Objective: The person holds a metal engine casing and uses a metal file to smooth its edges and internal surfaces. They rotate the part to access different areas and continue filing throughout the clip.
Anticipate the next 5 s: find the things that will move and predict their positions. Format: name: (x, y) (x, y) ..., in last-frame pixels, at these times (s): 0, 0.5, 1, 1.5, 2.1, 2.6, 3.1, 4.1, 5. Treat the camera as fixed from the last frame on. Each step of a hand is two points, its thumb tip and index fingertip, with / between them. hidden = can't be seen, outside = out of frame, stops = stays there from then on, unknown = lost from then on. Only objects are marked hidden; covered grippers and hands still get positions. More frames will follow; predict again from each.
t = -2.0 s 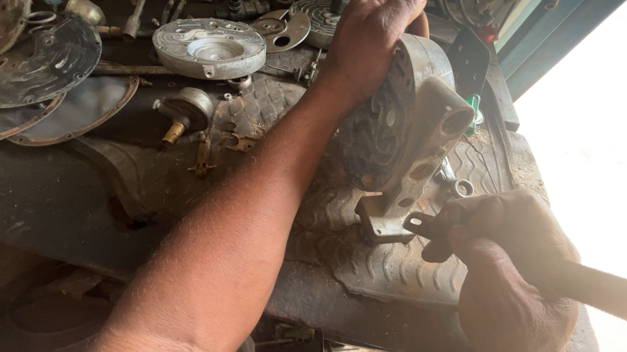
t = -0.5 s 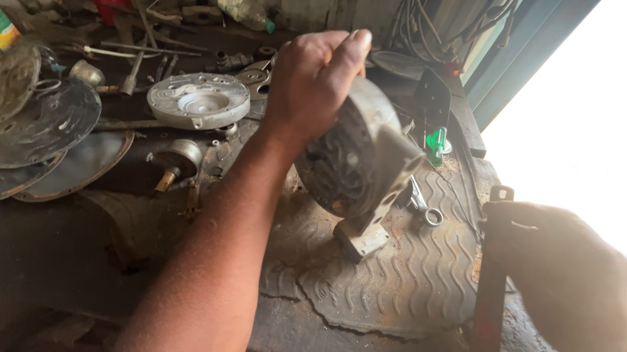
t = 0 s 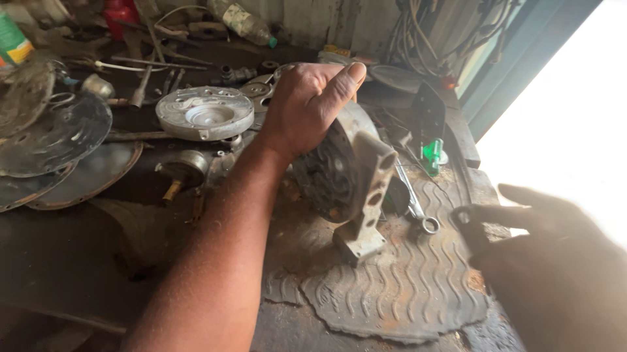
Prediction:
metal engine casing: (348, 171) (355, 187) (367, 199) (368, 203) (375, 196) (372, 197) (367, 195) (372, 198) (374, 195)
flat metal file blade: (475, 235) (428, 265) (554, 321) (524, 322) (545, 331) (537, 348) (547, 329) (545, 340) outside
left hand: (360, 67)/(339, 103) (408, 103)/(359, 126) (421, 114)/(370, 130) (426, 112)/(373, 134) (424, 95)/(373, 119) (421, 102)/(378, 119) (421, 92)/(379, 118) (425, 98)/(374, 123) (424, 92)/(376, 121)
right hand: (481, 250)/(475, 229) (459, 290)/(440, 260) (416, 246)/(408, 232) (402, 250)/(395, 237) (401, 254)/(393, 240) (405, 262)/(389, 249) (405, 256)/(391, 242) (414, 258)/(405, 234) (406, 263)/(395, 246)

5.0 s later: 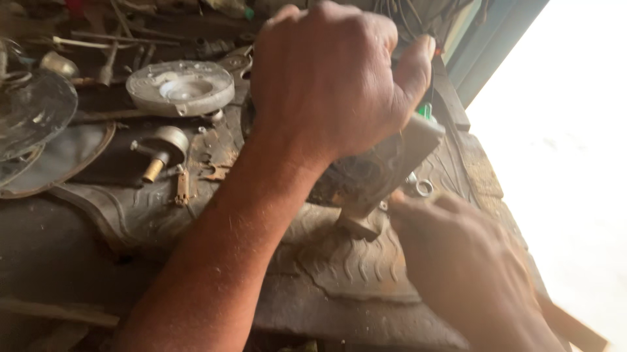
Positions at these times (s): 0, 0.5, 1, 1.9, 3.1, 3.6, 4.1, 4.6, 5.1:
metal engine casing: (372, 168) (370, 173) (362, 163) (357, 155) (359, 162) (368, 166) stops
flat metal file blade: (556, 319) (385, 228) (544, 320) (545, 319) (542, 307) (550, 321) (548, 319) (412, 205) (410, 212)
left hand: (426, 47)/(371, 85) (422, 42)/(371, 80) (423, 36)/(370, 80) (409, 33)/(360, 76) (422, 39)/(373, 81) (413, 34)/(365, 83) (410, 43)/(362, 86) (411, 43)/(361, 91) (416, 41)/(364, 86)
right hand: (405, 239)/(392, 222) (407, 237)/(391, 216) (408, 239)/(391, 212) (415, 244)/(407, 216) (408, 233)/(395, 204) (404, 229)/(395, 201) (423, 232)/(417, 206) (424, 236)/(420, 200) (428, 229)/(427, 215)

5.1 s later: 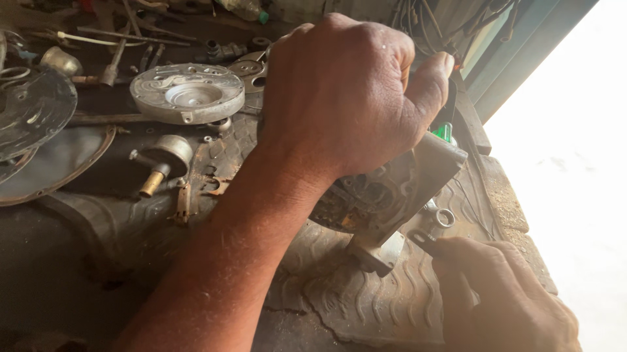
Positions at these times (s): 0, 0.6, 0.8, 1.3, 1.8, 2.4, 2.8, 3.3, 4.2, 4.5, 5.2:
metal engine casing: (387, 188) (385, 189) (388, 194) (391, 201) (388, 191) stops
flat metal file blade: (423, 241) (571, 336) (575, 337) (577, 337) (566, 306) (564, 298) (572, 313) (565, 304) (567, 313) (568, 315) (575, 340)
left hand: (448, 58)/(384, 103) (449, 65)/(389, 102) (450, 70)/(392, 103) (454, 71)/(396, 107) (453, 69)/(393, 108) (457, 71)/(396, 112) (462, 72)/(401, 108) (459, 74)/(400, 111) (454, 76)/(396, 110) (449, 73)/(392, 110) (453, 63)/(397, 103)
right hand: (443, 261)/(443, 245) (414, 294)/(411, 268) (418, 284)/(413, 268) (415, 271)/(411, 260) (418, 264)/(414, 251) (418, 267)/(415, 253) (412, 264)/(410, 250) (420, 275)/(416, 264) (416, 268)/(417, 260) (416, 273)/(416, 263) (414, 274)/(410, 262)

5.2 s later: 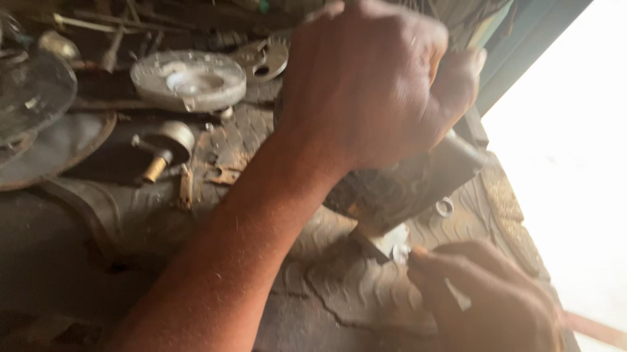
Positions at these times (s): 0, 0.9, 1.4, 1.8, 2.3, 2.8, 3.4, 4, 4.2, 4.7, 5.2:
flat metal file blade: (578, 325) (580, 317) (573, 310) (574, 276) (577, 302) (567, 298) (555, 293) (565, 289) (568, 300) (542, 275) (569, 297)
left hand: (473, 47)/(412, 88) (474, 45)/(409, 89) (485, 53)/(420, 92) (475, 62)/(412, 98) (461, 45)/(407, 89) (465, 48)/(407, 92) (460, 53)/(401, 99) (470, 50)/(413, 92) (462, 40)/(404, 88) (454, 43)/(400, 83) (470, 27)/(408, 85)
right hand: (419, 262)/(416, 250) (421, 262)/(416, 254) (420, 252)/(416, 242) (419, 249)/(414, 233) (407, 255)/(405, 245) (410, 271)/(408, 261) (399, 263)/(394, 258) (383, 247)/(376, 245) (392, 257)/(387, 256) (384, 236)/(371, 236) (388, 256)/(380, 248)

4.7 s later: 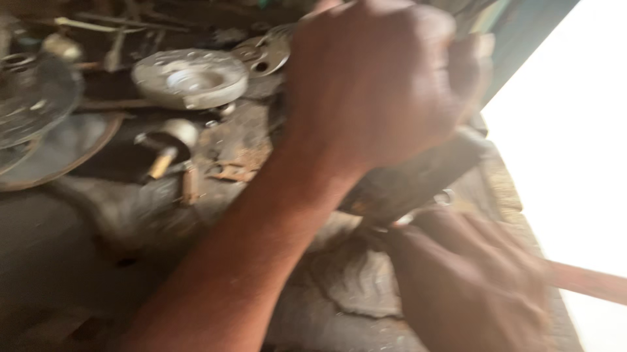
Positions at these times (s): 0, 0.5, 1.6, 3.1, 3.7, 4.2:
metal engine casing: (407, 181) (417, 182) (414, 186) (415, 186) (427, 186) (433, 182)
flat metal file blade: (568, 277) (597, 299) (594, 302) (606, 280) outside outside
left hand: (478, 43)/(421, 83) (495, 28)/(430, 86) (487, 46)/(423, 95) (489, 49)/(420, 96) (484, 71)/(419, 100) (492, 63)/(419, 100)
right hand: (403, 237)/(390, 237) (407, 257)/(399, 248) (402, 247)/(391, 236) (424, 243)/(423, 234) (496, 232)/(501, 219) (468, 237)/(474, 216)

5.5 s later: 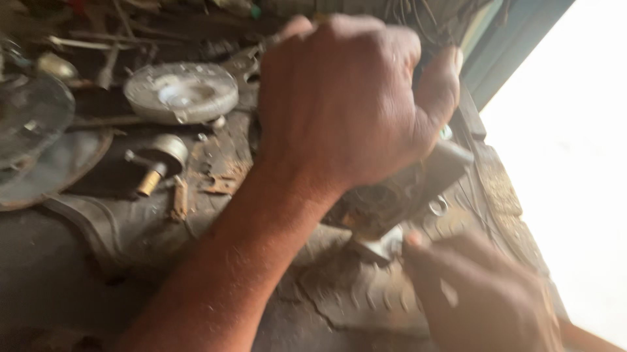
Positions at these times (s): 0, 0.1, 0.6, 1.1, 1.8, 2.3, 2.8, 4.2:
metal engine casing: (392, 194) (386, 184) (387, 181) (398, 200) (393, 189) (391, 193) (390, 192) (393, 183)
flat metal file blade: (578, 337) (569, 310) (582, 316) (594, 328) (581, 316) (593, 326) (596, 346) outside
left hand: (467, 31)/(391, 89) (461, 37)/(389, 91) (457, 39)/(386, 87) (451, 48)/(390, 96) (456, 50)/(393, 97) (450, 46)/(386, 99) (455, 42)/(390, 96) (428, 66)/(383, 99)
right hand: (407, 247)/(400, 230) (412, 244)/(406, 227) (422, 249)/(415, 232) (413, 247)/(403, 237) (409, 253)/(400, 242) (414, 252)/(407, 244) (419, 249)/(411, 239) (451, 253)/(461, 235)

